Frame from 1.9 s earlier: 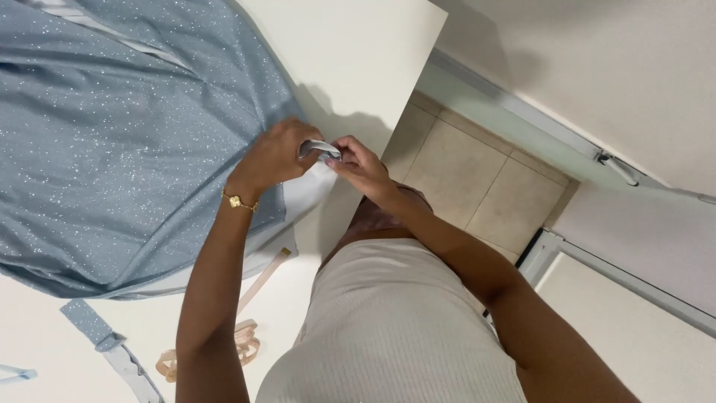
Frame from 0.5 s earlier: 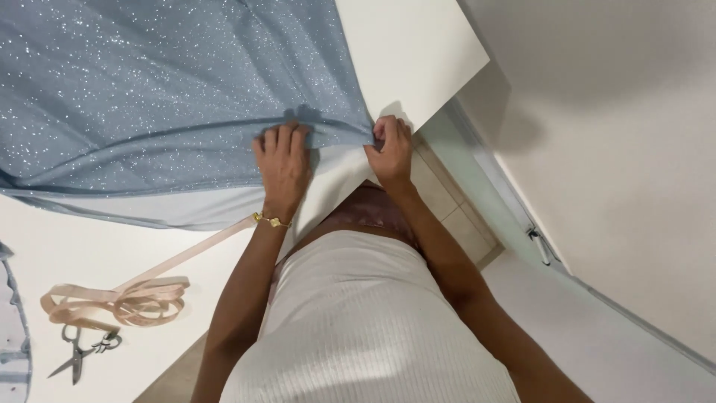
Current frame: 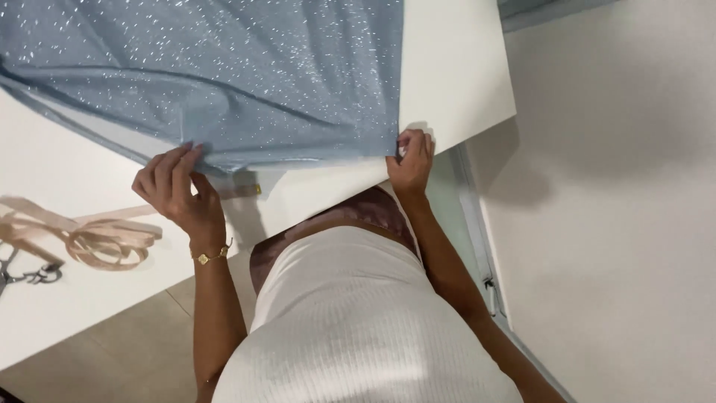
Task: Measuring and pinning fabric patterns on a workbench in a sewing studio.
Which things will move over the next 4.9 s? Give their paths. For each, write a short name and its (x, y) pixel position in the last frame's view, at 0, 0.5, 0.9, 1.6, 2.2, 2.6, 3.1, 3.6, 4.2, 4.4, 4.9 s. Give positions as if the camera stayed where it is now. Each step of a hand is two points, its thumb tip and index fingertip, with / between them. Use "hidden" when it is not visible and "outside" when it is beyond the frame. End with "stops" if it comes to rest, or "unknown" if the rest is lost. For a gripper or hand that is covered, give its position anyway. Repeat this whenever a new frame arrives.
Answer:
large blue glitter fabric skirt: (229, 78) (255, 87) (260, 79) (249, 70) (266, 80) (273, 64) (277, 57) (283, 51) outside stops
left hand: (182, 164)/(203, 149) (249, 192)/(243, 190) (259, 201)/(260, 189) (229, 183)/(235, 173) (243, 226)/(249, 221) (240, 226)/(242, 209) (235, 241)/(237, 216) (235, 239)/(241, 224) (189, 246)/(176, 222) (188, 240)/(177, 216) (161, 258)/(124, 234)
right hand: (395, 149)/(402, 142) (392, 141)/(394, 130) (390, 127)/(390, 113) (394, 121)/(391, 111) (392, 147)/(386, 138) (386, 153)/(380, 142) (382, 150)/(375, 142) (257, 225)/(243, 206) (246, 185)/(246, 184) (237, 177)/(237, 175) (193, 223)/(185, 209)

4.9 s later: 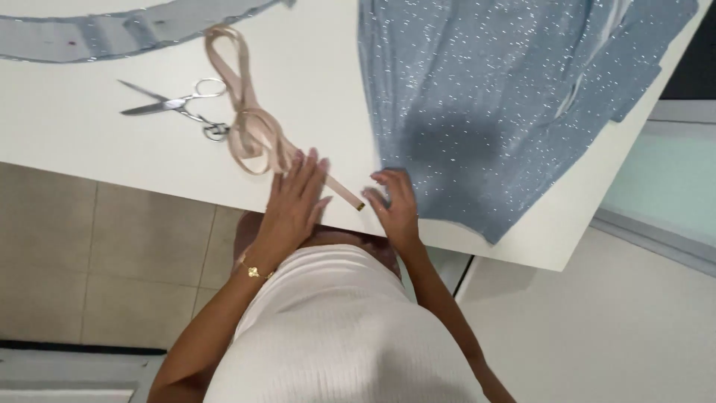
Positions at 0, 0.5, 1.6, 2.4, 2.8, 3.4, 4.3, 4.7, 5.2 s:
pale pink measuring tape: (257, 132) (292, 146) (286, 104) (256, 120) (262, 129) (183, 97) (152, 34) (160, 38) (165, 38)
curved blue fabric waistband strip: (106, 36) (106, 36) (106, 36) (132, 10) (140, 19) (142, 2) stops
left hand: (330, 198)/(329, 161) (269, 102)/(268, 63) outside (156, 67)/(114, 7) (80, 75)/(61, 30) (15, 52)/outside outside outside outside
right hand: (365, 189)/(373, 177) (347, 204)/(356, 194) (427, 172)/(463, 152) outside outside outside outside outside outside

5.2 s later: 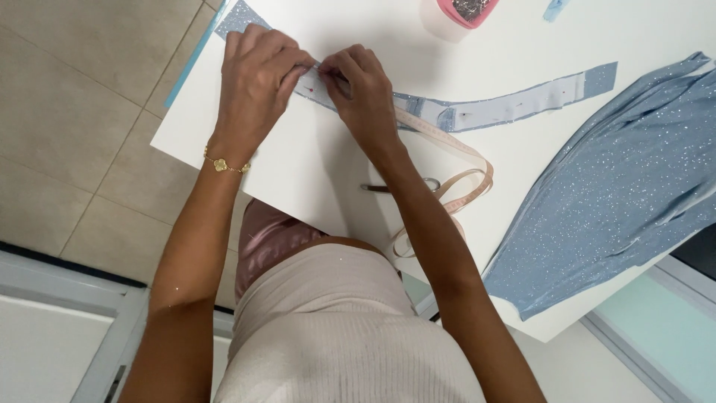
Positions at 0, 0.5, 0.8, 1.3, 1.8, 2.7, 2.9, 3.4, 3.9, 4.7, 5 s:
pale pink measuring tape: (461, 181) (466, 178) (469, 182) (475, 184) (475, 189) (487, 190) (488, 188) (485, 184) (455, 217) (458, 212) (458, 212)
curved blue fabric waistband strip: (416, 110) (416, 110) (416, 110) (416, 110) (416, 110) (406, 114) stops
left hand: (304, 61)/(309, 64) (310, 58)/(309, 63) (314, 60)/(310, 62) (308, 55)/(312, 66) (306, 55)/(309, 64) (361, 81)/(362, 90) (362, 80)/(363, 90) (405, 112)/(411, 93) (417, 97)/(416, 103) stops
right hand: (326, 75)/(325, 73) (372, 95)/(369, 96) (372, 93)/(369, 97) (369, 90)/(370, 91) (372, 89)/(369, 93) (424, 104)/(419, 105) (425, 101)/(423, 104) (415, 101)/(418, 103) (452, 106)/(448, 110) (455, 106)/(457, 110) (455, 104)/(456, 108)

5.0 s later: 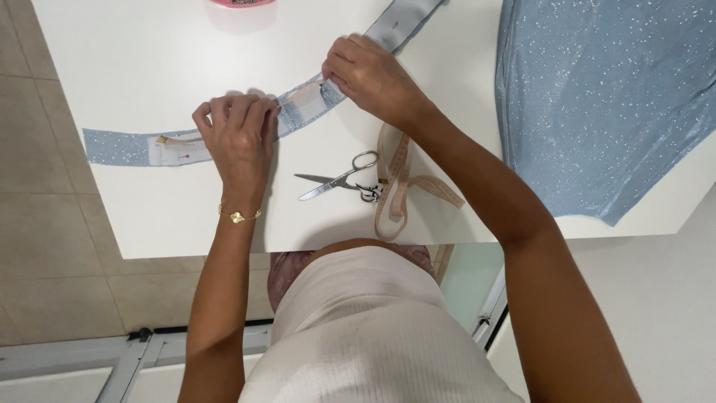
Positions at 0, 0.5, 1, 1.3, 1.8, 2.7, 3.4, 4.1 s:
curved blue fabric waistband strip: (294, 110) (294, 110) (292, 112) (292, 111) (258, 131) (270, 129) (256, 136) (228, 148)
left hand: (271, 100)/(271, 107) (271, 100)/(271, 105) (272, 101)/(272, 106) (267, 100)/(271, 108) (236, 126)/(234, 123) (271, 119)/(270, 124) (260, 128)/(257, 128) (300, 101)/(302, 101)
right hand: (330, 71)/(329, 76) (334, 67)/(334, 77) (334, 67)/(334, 76) (335, 66)/(332, 76) (297, 100)/(294, 100) (321, 87)/(323, 92) (327, 74)/(319, 88) (357, 70)/(347, 85)

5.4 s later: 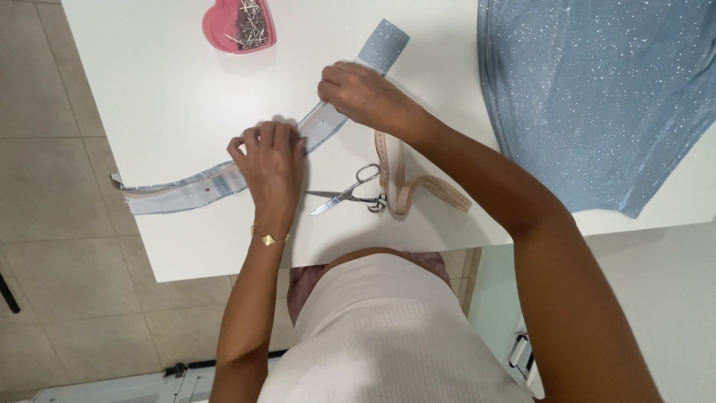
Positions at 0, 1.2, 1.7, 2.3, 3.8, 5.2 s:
pale pink measuring tape: (397, 174) (403, 146) (402, 143) (402, 143) (391, 192) (514, 237)
curved blue fabric waistband strip: (233, 177) (231, 181) (226, 182) (230, 180) (196, 138) (196, 138)
left hand: (297, 139)/(292, 136) (316, 111)/(314, 114) (317, 110)/(313, 116) (318, 114)/(316, 115) (299, 204)/(306, 206) (615, 257)/(592, 263)
right hand: (340, 87)/(333, 98) (352, 69)/(357, 71) (354, 61)/(354, 68) (351, 62)/(349, 66) unknown

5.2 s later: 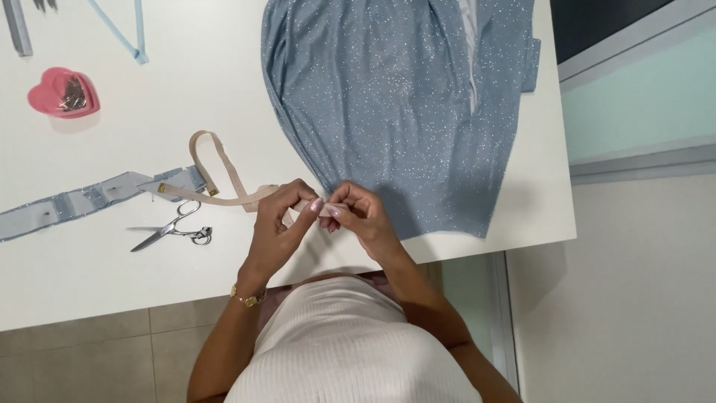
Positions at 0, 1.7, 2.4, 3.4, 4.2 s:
large blue glitter fabric skirt: (408, 112) (408, 112) (464, 173) (455, 202) (456, 195)
pale pink measuring tape: (235, 193) (468, 181) (542, 169) (526, 187) (532, 184)
left hand: (327, 201)/(324, 217) (370, 231)/(383, 227) (370, 250)/(376, 244) (381, 255)/(387, 251) (382, 250)/(383, 251)
right hand: (330, 209)/(327, 208) (601, 148)/(607, 137) (397, 245)/(396, 241) (392, 249)/(391, 249) (390, 248)/(389, 245)

